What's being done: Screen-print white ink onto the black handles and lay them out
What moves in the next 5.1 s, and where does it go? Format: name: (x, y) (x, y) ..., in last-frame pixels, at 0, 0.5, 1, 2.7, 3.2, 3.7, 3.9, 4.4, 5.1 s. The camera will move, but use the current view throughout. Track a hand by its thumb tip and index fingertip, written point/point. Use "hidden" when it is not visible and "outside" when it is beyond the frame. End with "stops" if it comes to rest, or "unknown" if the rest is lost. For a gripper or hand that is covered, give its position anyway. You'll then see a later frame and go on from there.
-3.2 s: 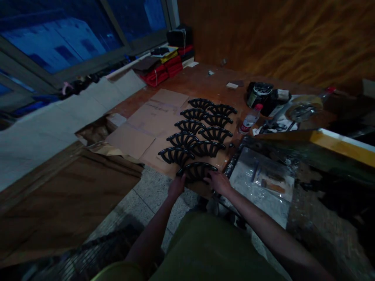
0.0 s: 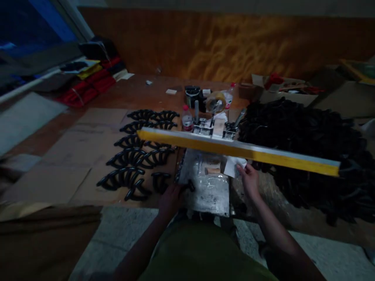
aluminium screen-printing frame: (226, 148) (226, 148) (226, 148) (226, 148) (226, 148) (226, 148) (226, 148) (215, 144) (227, 146)
white wiping cloth: (234, 166) (187, 183) (189, 198) hidden hidden hidden hidden hidden hidden
black plastic handle: (187, 186) (181, 184) (184, 186) hidden hidden hidden (203, 180) (235, 179) (212, 164)
right hand: (238, 167)/(236, 165) (196, 194)/(186, 186) (200, 201)/(189, 194) (236, 121)/(239, 118) (237, 130)/(238, 127) (241, 157)/(239, 153) (247, 160)/(247, 159) (269, 158)/(273, 157) (212, 167)/(214, 162)

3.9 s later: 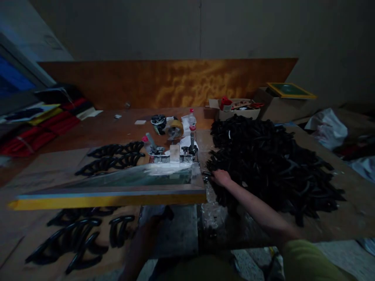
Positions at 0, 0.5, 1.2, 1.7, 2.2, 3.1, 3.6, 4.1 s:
aluminium screen-printing frame: (141, 186) (167, 173) (186, 170) (181, 166) (175, 211) (176, 212) (171, 214) (188, 168)
small wooden squeegee: (175, 153) (175, 153) (175, 153) (175, 153) (175, 153) (161, 192) (162, 168) (157, 158)
black plastic handle: (164, 215) (196, 205) (174, 192) (170, 195) hidden hidden hidden (174, 192)
left hand: (161, 222)/(163, 220) (199, 206)/(199, 199) (127, 231)/(133, 227) (100, 176)/(120, 175) (135, 212)/(138, 199) (138, 212)/(142, 201) (123, 208)/(133, 200) (114, 179)/(127, 175)
right hand: (213, 178)/(214, 177) (223, 174)/(229, 172) (173, 196)/(177, 189) (163, 211)/(161, 196) (179, 173)/(177, 161) (172, 197)/(167, 197) (171, 169)/(169, 157) (182, 196)/(180, 191)

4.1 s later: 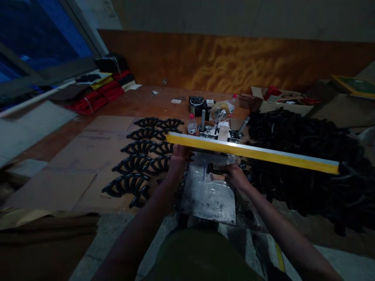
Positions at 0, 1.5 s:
aluminium screen-printing frame: (237, 151) (227, 139)
cardboard sheet with rows of black handles: (103, 164) (113, 160)
left hand: (186, 144)/(190, 144) (139, 202)/(142, 207)
right hand: (225, 175)/(222, 170) (159, 191)/(163, 185)

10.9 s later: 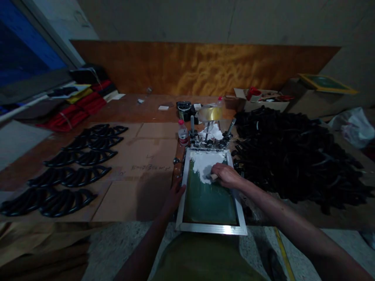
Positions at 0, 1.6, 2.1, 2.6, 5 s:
aluminium screen-printing frame: (210, 190) (212, 155) (220, 154) (211, 191) (220, 153)
small wooden squeegee: (214, 176) (217, 140) stops
black plastic handle: hidden hidden (212, 172) hidden (151, 192)
right hand: (217, 177)/(212, 177) (242, 177)/(246, 172) (216, 177)/(209, 174) (234, 159)/(232, 152) (237, 178)/(237, 179)

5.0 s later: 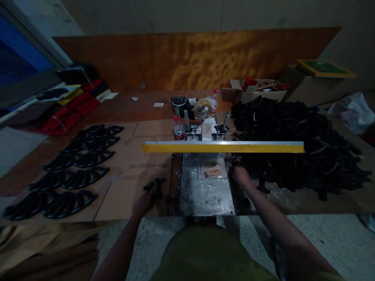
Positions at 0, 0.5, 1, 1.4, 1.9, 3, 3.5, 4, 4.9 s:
aluminium screen-printing frame: (217, 147) (220, 145) (210, 184) (208, 183) (209, 182) (219, 148) (213, 147) (213, 147) hidden
small wooden squeegee: (206, 133) (206, 133) (206, 133) (208, 148) (206, 176) (208, 133) stops
black plastic handle: (234, 168) (206, 168) hidden hidden hidden (208, 166) (177, 178) (147, 190) (144, 192)
left hand: (156, 193)/(156, 190) (163, 140)/(173, 146) (179, 175)/(180, 169) (183, 179)/(181, 173) (182, 179)/(181, 173) (176, 152)/(179, 151) unknown
right hand: (234, 171)/(235, 171) (211, 171)/(205, 168) (228, 150)/(225, 142) (212, 153)/(212, 151) (212, 174)/(208, 175) (217, 168)/(215, 163) (238, 173)/(237, 172) (244, 169)/(247, 169) (232, 158)/(229, 157)

